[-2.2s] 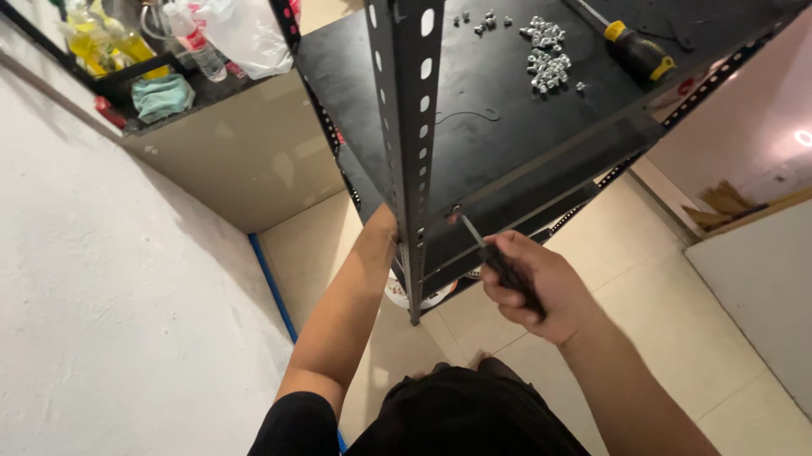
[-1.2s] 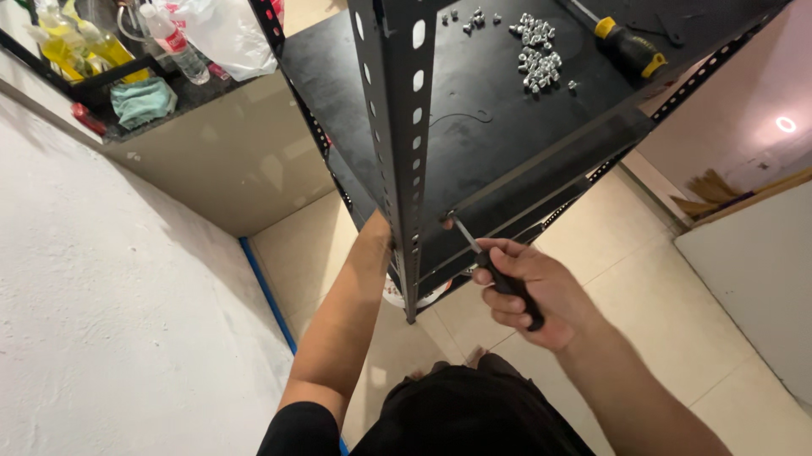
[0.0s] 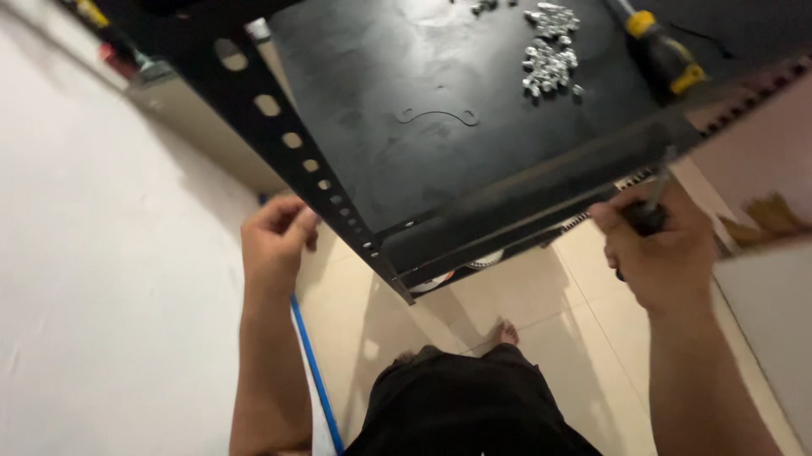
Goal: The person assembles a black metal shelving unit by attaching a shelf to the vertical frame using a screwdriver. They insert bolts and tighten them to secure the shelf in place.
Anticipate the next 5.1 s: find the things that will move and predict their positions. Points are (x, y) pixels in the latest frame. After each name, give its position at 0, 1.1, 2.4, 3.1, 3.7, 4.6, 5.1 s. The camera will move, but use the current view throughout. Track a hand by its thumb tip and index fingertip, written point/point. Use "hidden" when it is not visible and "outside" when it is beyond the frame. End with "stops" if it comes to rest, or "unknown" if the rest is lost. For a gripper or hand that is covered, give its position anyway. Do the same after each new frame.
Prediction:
black-handled screwdriver: (647, 213) (651, 172) (780, 193) outside (811, 124) outside (800, 152)
small silver bolt: hidden hidden hidden hidden (764, 133) (798, 158) (784, 169)
small silver nut: hidden hidden hidden hidden (759, 133) (798, 160) (782, 171)
left hand: (316, 214)/(317, 211) (322, 206)/(324, 206) (532, 83)/(520, 71) (510, 89)/(517, 76) (761, 140)/(754, 135) (801, 160)/(784, 159) (795, 168)/(780, 171)
right hand: (596, 208)/(611, 209) (616, 187)/(629, 179) (734, 184)/(771, 186) outside (777, 131)/(802, 129) (803, 148)/outside (782, 165)/(795, 157)

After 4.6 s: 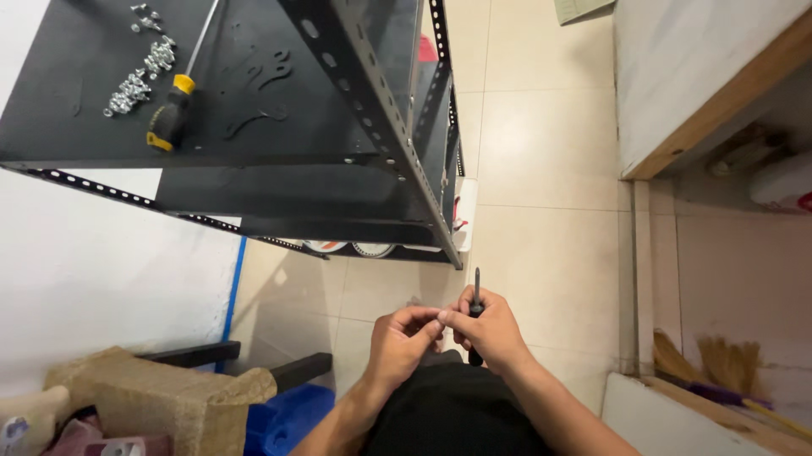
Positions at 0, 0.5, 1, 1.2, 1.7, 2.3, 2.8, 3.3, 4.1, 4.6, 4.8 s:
black-handled screwdriver: (476, 314) (463, 318) (512, 265) (530, 215) (551, 89) outside outside outside (136, 66) (78, 139) (64, 162)
left hand: (441, 322)/(445, 314) (430, 325)/(426, 321) (441, 284)/(430, 279) (460, 253)/(445, 253) (502, 127)/(492, 126) outside outside outside (150, 85)/(149, 89) (97, 140)/(98, 145) (88, 157)/(91, 162)
right hand: (444, 311)/(464, 313) (435, 317)/(454, 319) (495, 238)/(484, 239) (507, 196)/(500, 195) (527, 91)/(519, 89) outside outside outside (125, 74)/(127, 80) (76, 148)/(80, 154) (67, 166)/(72, 172)

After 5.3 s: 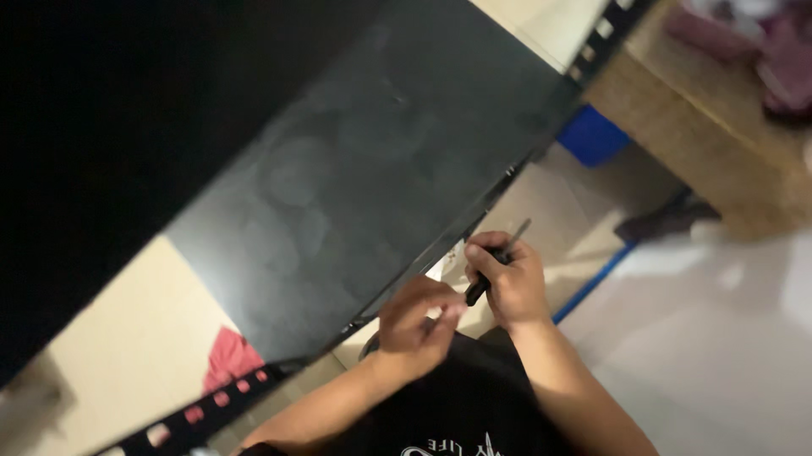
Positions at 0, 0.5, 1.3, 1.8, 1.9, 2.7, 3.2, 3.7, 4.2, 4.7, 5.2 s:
black-handled screwdriver: (496, 263) (504, 244) (519, 225) (506, 201) (506, 193) (505, 192) (507, 140) (509, 133) (525, 151) (523, 152) (509, 124)
flat black corner bracket: (396, 84) (396, 84) (371, 137) (442, 208) (432, 208) (493, 190) hidden hidden hidden hidden hidden
small silver bolt: hidden hidden hidden hidden (471, 191) (468, 161) (465, 139) (467, 131) (489, 145) (485, 149) (465, 125)
small silver nut: hidden (398, 192) (355, 167) stops
left hand: (458, 302)/(459, 300) (399, 193)/(390, 178) (345, 131)/(310, 143) (437, 217)/(434, 192) (428, 223)/(422, 202) (471, 205)/(476, 194) (428, 173)/(422, 159) (445, 153)/(439, 143) (441, 145)/(443, 135) (434, 145)/(433, 137) (435, 149)/(427, 132)
right hand: (472, 250)/(471, 246) (479, 243)/(473, 241) (492, 225)/(491, 221) (483, 204)/(481, 196) (484, 198)/(480, 191) (478, 192)/(475, 191) (471, 146)/(473, 142) (468, 132)/(474, 126) (493, 152)/(498, 143) (488, 153)/(492, 148) (469, 129)/(483, 123)

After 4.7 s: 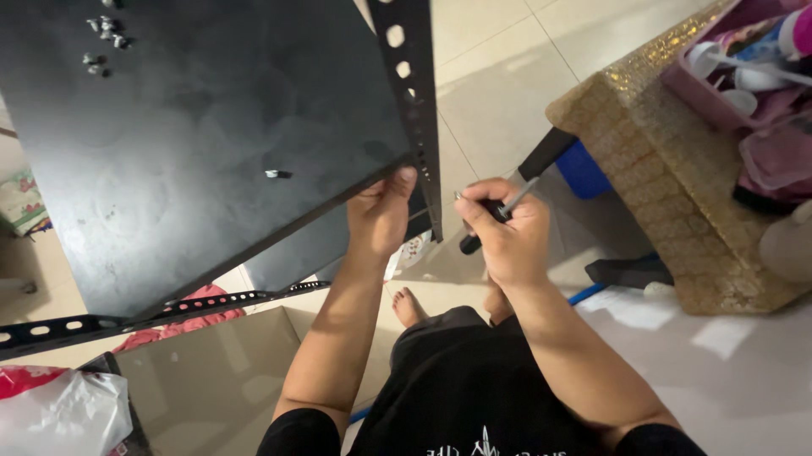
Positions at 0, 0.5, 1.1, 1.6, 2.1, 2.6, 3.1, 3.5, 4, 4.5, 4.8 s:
black-handled screwdriver: (499, 215) (483, 185) (473, 179) (471, 182) (475, 167) (477, 193) (473, 202) (464, 209) (464, 209) (457, 203) (454, 200)
small silver bolt: (458, 196) (431, 169) (425, 163) (429, 160) hidden hidden hidden hidden hidden hidden hidden
left hand: (409, 169)/(411, 159) (402, 177)/(395, 157) (401, 178)/(397, 160) (405, 179)/(406, 159) (412, 181)/(410, 159) (429, 188)/(431, 166) (404, 252)/(415, 236) (282, 200)/(278, 192) (389, 160)/(394, 160) (392, 123)/(399, 123) (393, 120)/(400, 119)
right hand: (460, 202)/(466, 198) (435, 174)/(452, 174) (428, 165)/(451, 169) (427, 159)/(456, 163) (438, 157)/(448, 119) (446, 158)/(467, 137) (448, 171)/(449, 152) (434, 181)/(433, 160) (437, 175)/(439, 155) (432, 171)/(440, 161) (424, 165)/(435, 158)

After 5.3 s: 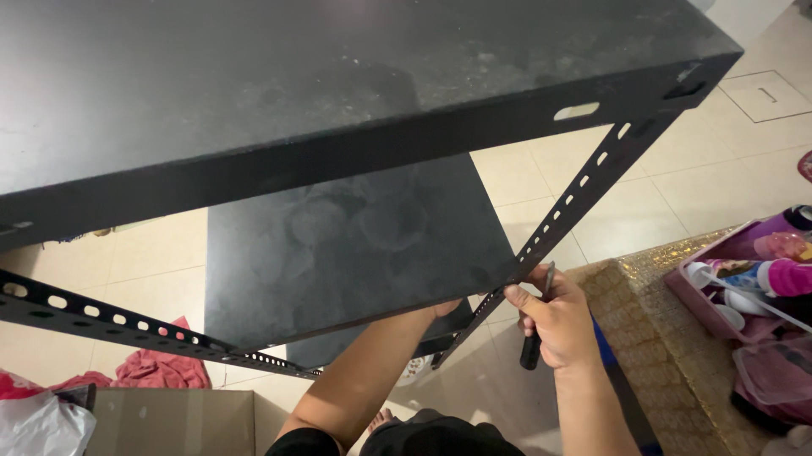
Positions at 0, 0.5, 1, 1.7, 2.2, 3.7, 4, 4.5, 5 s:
black-handled screwdriver: (538, 319) (535, 317) (538, 315) (545, 326) (554, 321) (558, 314) stops
right hand: (509, 288)/(513, 275) (509, 286)/(515, 277) (509, 284)/(515, 277) (522, 291)/(530, 289) (525, 291)/(544, 291) (527, 287)/(559, 298) (526, 284)/(558, 295) stops

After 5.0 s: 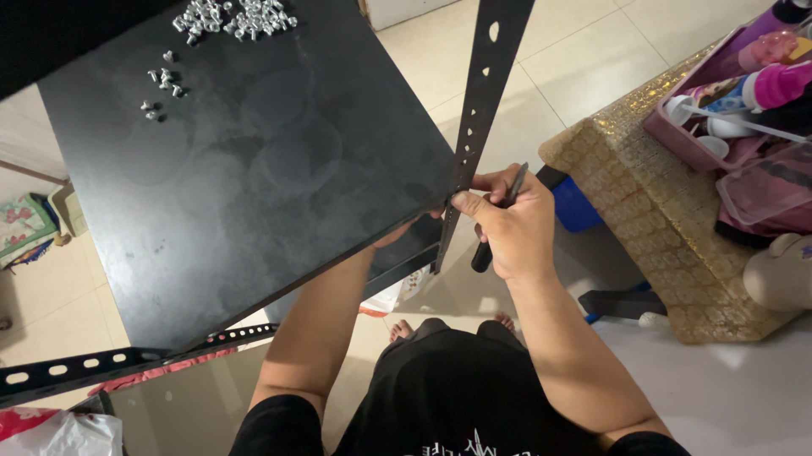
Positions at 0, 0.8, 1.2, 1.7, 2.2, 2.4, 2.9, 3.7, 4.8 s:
black-handled screwdriver: (500, 218) (485, 216) (482, 226) (479, 225) (480, 225) (486, 248) (493, 276) (492, 257) (500, 261)
left hand: (405, 165)/(418, 160) (413, 168)/(424, 161) (411, 187)/(420, 171) (403, 168)/(412, 154) (394, 167)/(408, 151) (365, 155)/(391, 146) (376, 152)/(407, 150) (399, 168)/(419, 153) (392, 162)/(417, 152)
right hand: (460, 194)/(501, 202) (449, 189)/(483, 198) (443, 196)/(475, 207) (443, 199)/(475, 210) (440, 196)/(475, 208) (467, 221)/(474, 213) (493, 294)/(500, 263) (493, 274)/(492, 250) (503, 253)/(495, 230)

